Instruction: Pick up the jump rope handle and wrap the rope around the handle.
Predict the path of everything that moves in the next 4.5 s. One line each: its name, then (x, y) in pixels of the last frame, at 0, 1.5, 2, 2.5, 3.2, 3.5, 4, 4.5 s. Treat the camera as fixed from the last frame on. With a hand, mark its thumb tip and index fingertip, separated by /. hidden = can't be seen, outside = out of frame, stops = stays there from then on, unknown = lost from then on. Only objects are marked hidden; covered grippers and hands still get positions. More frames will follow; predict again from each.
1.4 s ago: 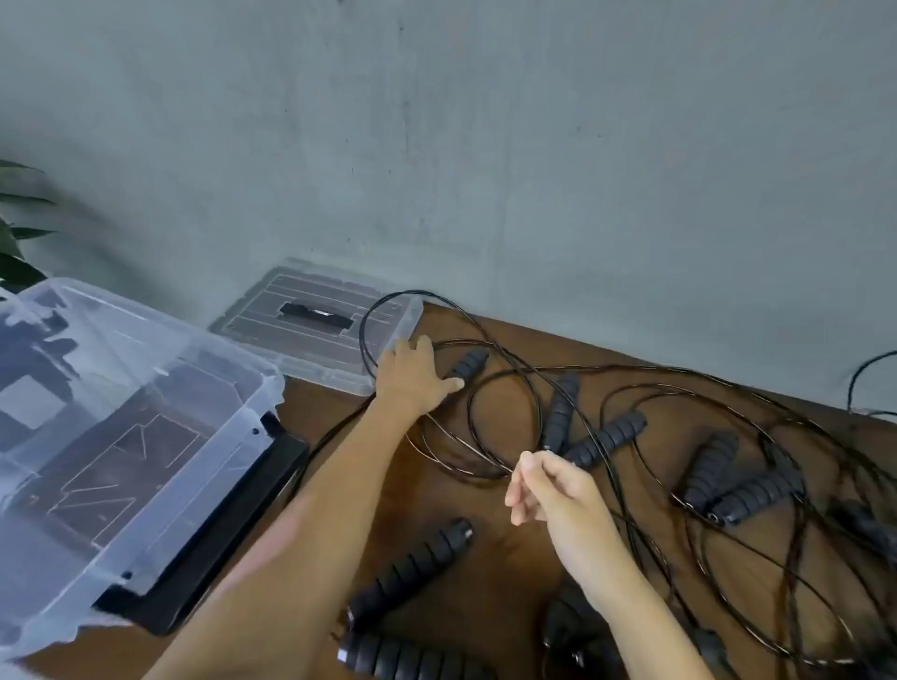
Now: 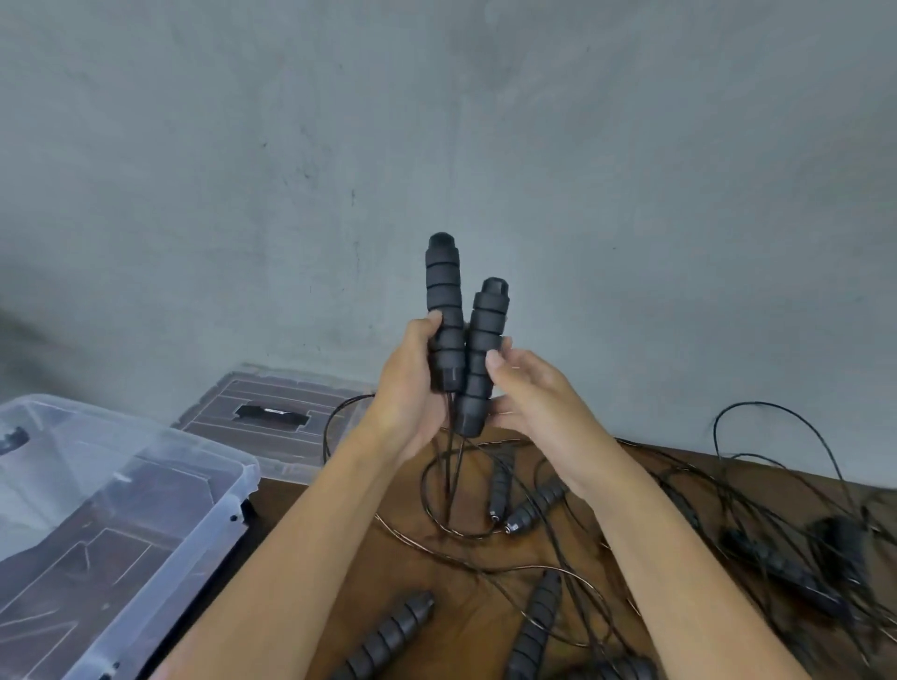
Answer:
black jump rope with foam handles: (464, 334) (449, 361) (449, 314) (446, 287) (357, 266) (303, 264) (335, 303) (420, 347)
left hand: (437, 319)/(479, 327) (418, 365)/(469, 337) (400, 330)/(489, 329) (466, 345)/(518, 368) (417, 312)/(435, 325) (361, 304)/(378, 321) (351, 319)/(395, 363) (411, 367)/(465, 405)
right hand: (488, 357)/(475, 355) (445, 371)/(440, 363) (428, 331)/(428, 317) (434, 303)/(436, 296) (398, 497)/(382, 505) (445, 478)/(461, 507) (467, 368)/(520, 359) (399, 300)/(430, 283)

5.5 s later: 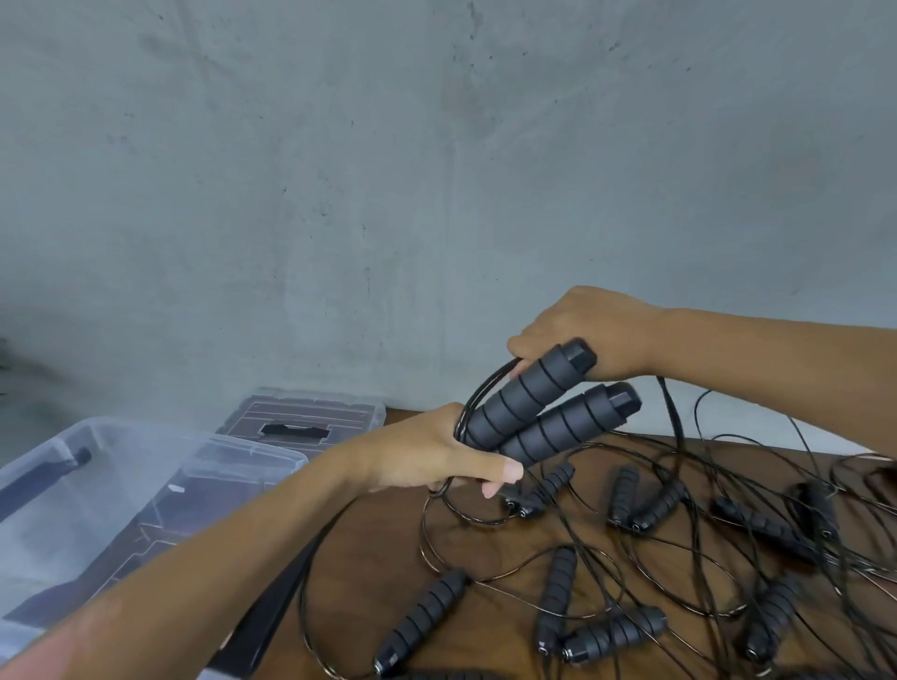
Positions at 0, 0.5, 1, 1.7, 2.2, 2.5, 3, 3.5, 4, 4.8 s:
black jump rope with foam handles: (547, 414) (458, 344) (408, 348) (456, 376) (484, 383) (513, 405) (503, 385) (437, 363) (439, 367) (542, 370)
left hand: (523, 473)/(487, 485) (485, 384)/(497, 403) (436, 367)/(451, 383) (465, 380)/(470, 406) (500, 404)/(468, 419) (508, 445)/(483, 437) (493, 424)/(506, 436) (448, 376)/(467, 386) (456, 378)/(463, 387) (554, 385)/(530, 410)
right hand: (532, 355)/(548, 361) (495, 389)/(503, 414) (495, 404)/(509, 425) (454, 370)/(480, 353) (477, 337)/(473, 338) (472, 363)/(488, 360) (518, 383)/(536, 407) (510, 381)/(507, 403) (534, 380)/(558, 399) (608, 325)/(585, 331)

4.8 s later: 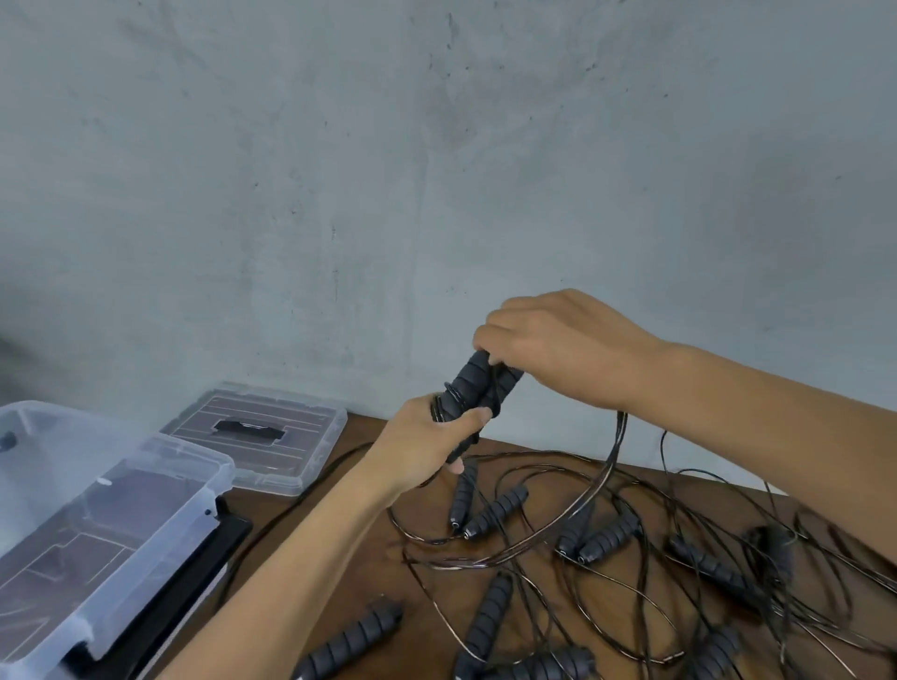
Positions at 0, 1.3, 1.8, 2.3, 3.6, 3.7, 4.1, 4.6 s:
black jump rope with foam handles: (474, 393) (432, 378) (359, 387) (386, 413) (360, 391) (362, 392) (374, 394) (388, 415)
left hand: (487, 408)/(463, 433) (438, 392)/(448, 406) (371, 392)/(385, 411) (400, 437)/(386, 455) (353, 403)/(378, 413) (360, 399)/(383, 416) (378, 398)/(378, 433) (403, 444)/(387, 470)
right hand: (542, 352)/(515, 357) (505, 384)/(499, 402) (472, 364)/(482, 374) (428, 337)/(418, 345) (442, 362)/(435, 371) (441, 361)/(452, 371) (485, 334)/(453, 331) (458, 311)/(462, 350)

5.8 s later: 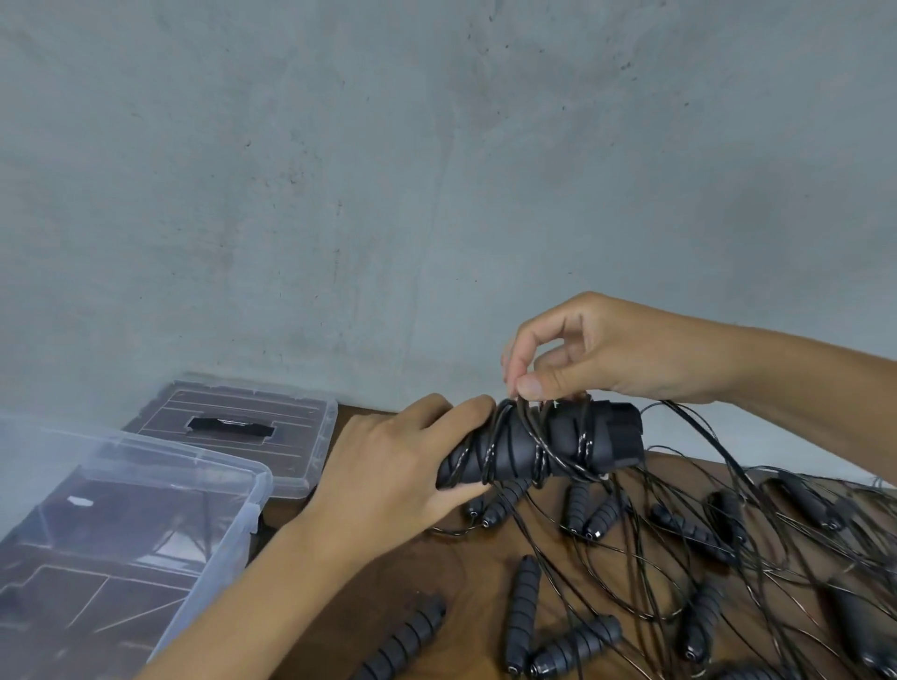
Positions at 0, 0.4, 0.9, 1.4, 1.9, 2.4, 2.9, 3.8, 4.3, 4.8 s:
black jump rope with foam handles: (533, 440) (504, 401) (423, 362) (401, 379) (440, 377) (465, 371) (437, 400) (487, 424) (545, 444) (608, 506)
left hand: (492, 473)/(487, 400) (515, 448)/(494, 405) (446, 395)/(452, 409) (426, 407)/(431, 438) (464, 432)/(478, 429) (481, 422)/(480, 393) (474, 433)/(473, 454) (496, 449)/(515, 462) (567, 428)/(478, 349) (677, 497)/(652, 498)
right hand: (520, 394)/(518, 396) (512, 389)/(514, 403) (495, 387)/(479, 417) (443, 436)/(420, 480) (480, 432)/(456, 472) (495, 431)/(477, 469) (498, 450)/(476, 481) (510, 481)/(534, 465) (576, 484)/(581, 466) (654, 523)/(641, 477)

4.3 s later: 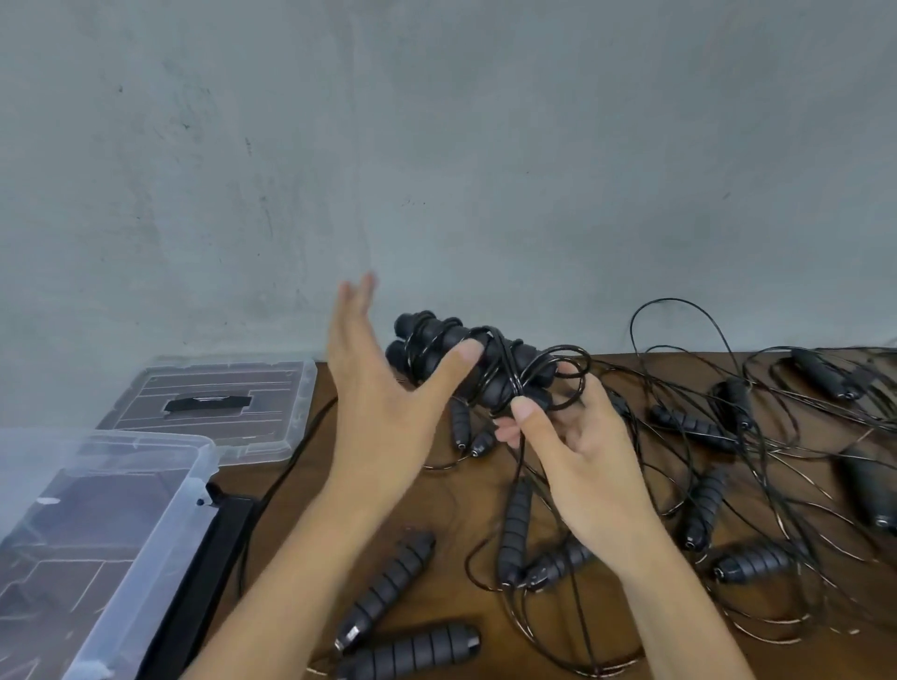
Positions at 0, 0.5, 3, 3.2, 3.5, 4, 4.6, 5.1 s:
black jump rope with foam handles: (474, 365) (557, 419) (645, 533) (679, 524) (664, 511) (671, 455) (577, 438) (504, 469)
left hand: (484, 342)/(385, 272) (631, 396)/(610, 402) (742, 511)/(682, 463) (769, 491)/(723, 459) (743, 453)/(673, 435) (707, 394)/(655, 385) (574, 337)/(561, 362) (505, 379)/(515, 388)
right hand: (516, 402)/(525, 381) (606, 428)/(594, 381) (693, 440)/(683, 442) (726, 439)/(769, 444) (753, 465)/(756, 452) (705, 401)/(676, 378) (604, 365)/(573, 357) (530, 401)/(513, 394)

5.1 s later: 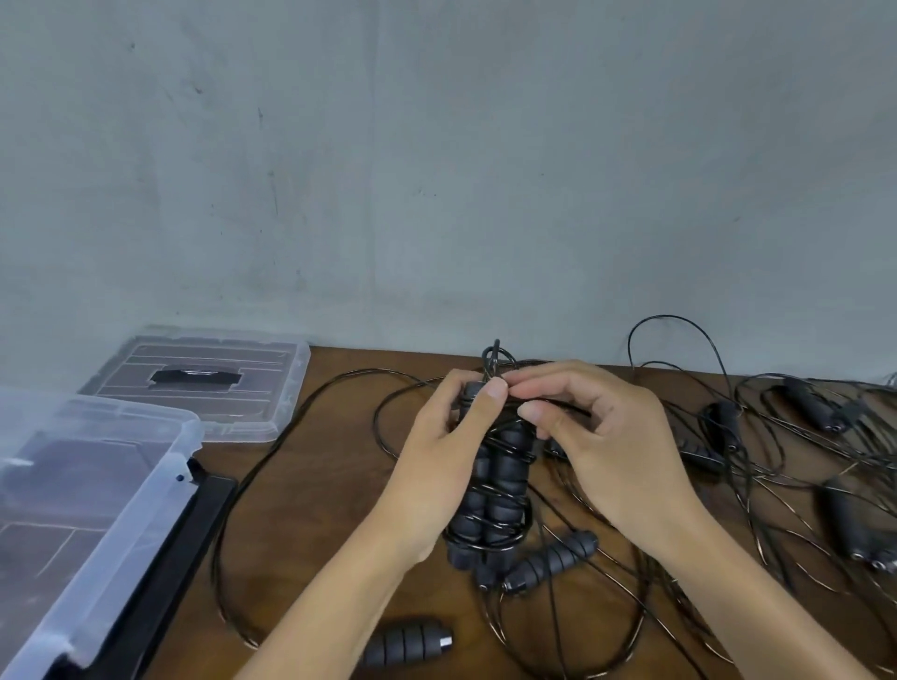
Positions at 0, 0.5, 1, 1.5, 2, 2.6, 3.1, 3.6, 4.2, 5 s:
black jump rope with foam handles: (493, 474) (439, 460) (464, 494) (469, 510) (438, 504) (458, 516) (443, 512) (415, 540) (362, 533) (305, 464)
left hand: (503, 383)/(512, 393) (452, 379)/(450, 384) (483, 412)/(483, 418) (493, 427)/(490, 420) (463, 428)/(460, 400) (496, 438)/(497, 403) (506, 445)/(471, 406) (503, 502)/(468, 450) (408, 432)/(404, 457) (314, 385)/(311, 395)
right hand: (526, 407)/(510, 399) (508, 396)/(590, 346) (586, 413)/(559, 399) (591, 407)/(563, 398) (515, 433)/(516, 434) (517, 435)/(511, 437) (525, 393)/(520, 392) (486, 437)/(478, 439) (478, 364)/(460, 361) (344, 409)/(313, 392)

